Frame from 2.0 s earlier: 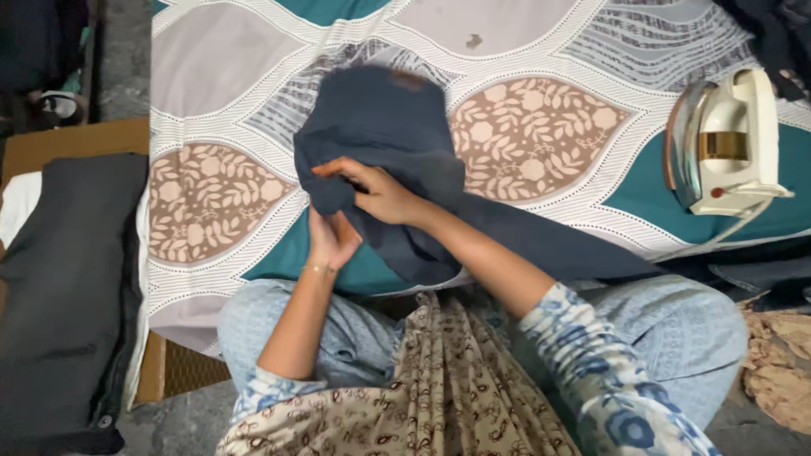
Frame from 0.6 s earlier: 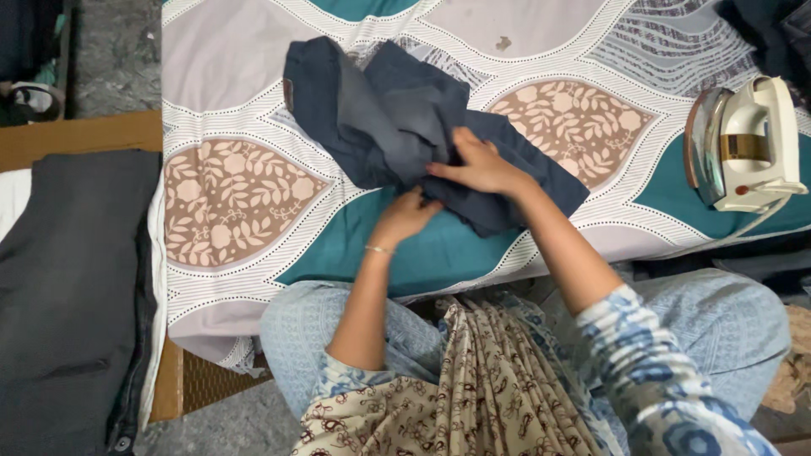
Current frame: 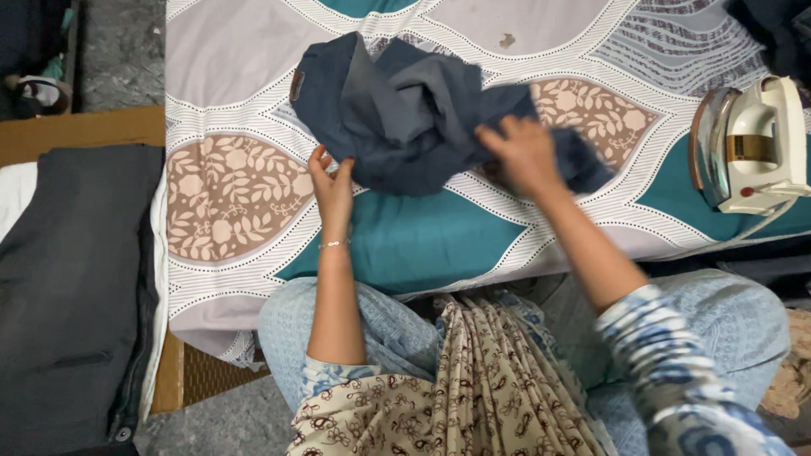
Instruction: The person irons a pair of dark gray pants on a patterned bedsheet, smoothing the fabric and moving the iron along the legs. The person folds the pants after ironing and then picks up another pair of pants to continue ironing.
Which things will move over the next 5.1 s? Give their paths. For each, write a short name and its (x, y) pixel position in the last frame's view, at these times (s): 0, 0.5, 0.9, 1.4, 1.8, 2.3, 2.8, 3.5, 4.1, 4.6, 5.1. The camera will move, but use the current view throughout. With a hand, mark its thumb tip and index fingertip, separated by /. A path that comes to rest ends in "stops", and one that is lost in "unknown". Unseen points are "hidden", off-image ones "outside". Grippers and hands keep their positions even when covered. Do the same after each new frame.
dark blue-gray pants: (424, 120) (485, 111) (489, 112) (495, 135) (495, 130) (501, 129) (494, 126) (472, 137) (458, 152) (369, 116) (382, 115)
left hand: (348, 160)/(322, 144) (362, 161)/(339, 145) (362, 165)/(346, 152) (346, 152)/(302, 137) (364, 159)/(308, 136) (350, 152)/(324, 121) (303, 125)/(299, 122) (319, 177)/(329, 141) (309, 199)/(281, 139) (257, 199)/(224, 163) (271, 192)/(231, 172)
right hand: (491, 163)/(482, 135) (550, 121)/(564, 85) (449, 134)/(452, 100) (472, 241)/(451, 231) (470, 235)/(458, 210) (459, 227)/(465, 166) (426, 217)/(405, 212) (495, 103)/(542, 70) (476, 93)/(490, 78) unknown

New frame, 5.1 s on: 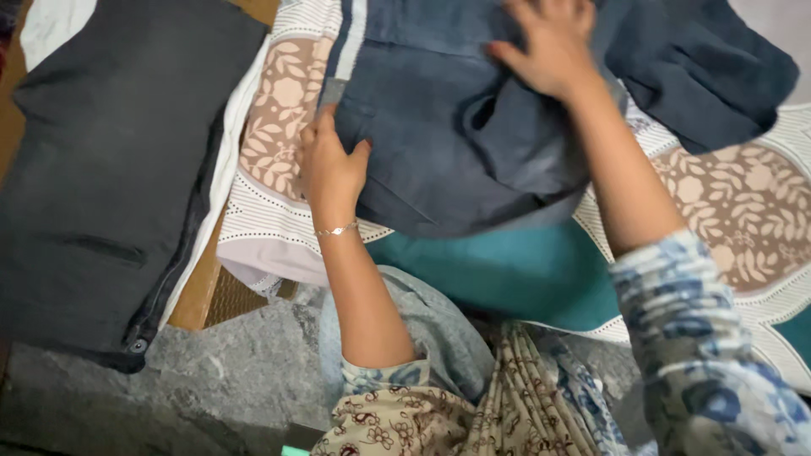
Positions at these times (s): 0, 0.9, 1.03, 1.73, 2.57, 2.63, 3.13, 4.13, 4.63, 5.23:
dark blue-gray pants: (532, 101) (498, 79) (489, 84) (536, 92) (579, 124) (582, 119) (564, 121) (547, 104) (546, 109) (533, 111)
left hand: (367, 145)/(329, 102) (480, 160)/(450, 117) (485, 147)/(460, 114) (486, 157)/(465, 104) (481, 187)/(480, 117) (481, 187)/(480, 119) (477, 187)/(477, 122) (327, 139)/(267, 121) (288, 120)/(267, 122) (263, 135)/(232, 133)
right hand: (500, 50)/(514, 5) (767, 62)/(773, 39) (664, 63)/(720, 26) (771, 185)/(772, 163) outside outside outside outside outside outside

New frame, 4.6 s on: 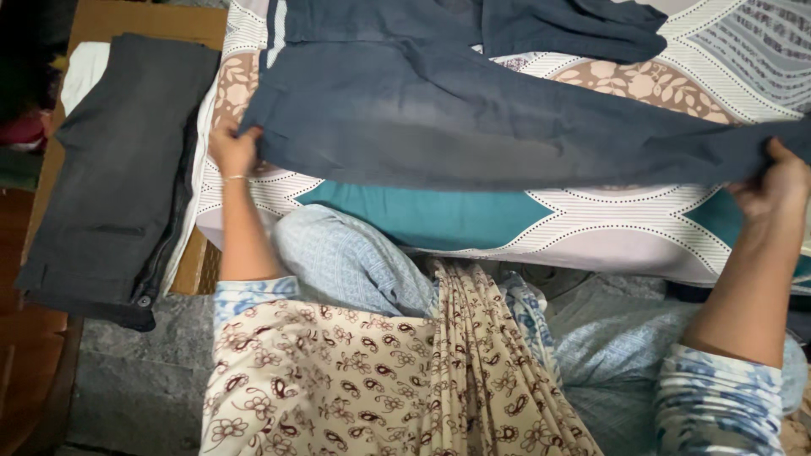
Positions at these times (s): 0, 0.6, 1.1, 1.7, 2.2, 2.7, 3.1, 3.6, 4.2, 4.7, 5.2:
dark blue-gray pants: (469, 89) (458, 92) (461, 85) (451, 103) (479, 100) (484, 99) (481, 98) (481, 98) (477, 99) stops
left hand: (256, 128)/(238, 131) (235, 142)/(211, 144) (248, 129)/(219, 95) (308, 126)/(287, 94) (541, 193)/(548, 172) (549, 199)/(557, 176) (547, 194)/(556, 172) (543, 196)/(550, 175) (541, 196)/(548, 174) (542, 196)/(551, 173) (548, 204)/(555, 176)
right hand: (771, 133)/(749, 124) (774, 141)/(750, 133) (799, 125)/(782, 109) (802, 165)/(808, 163) (718, 185)/(716, 173) outside outside unknown

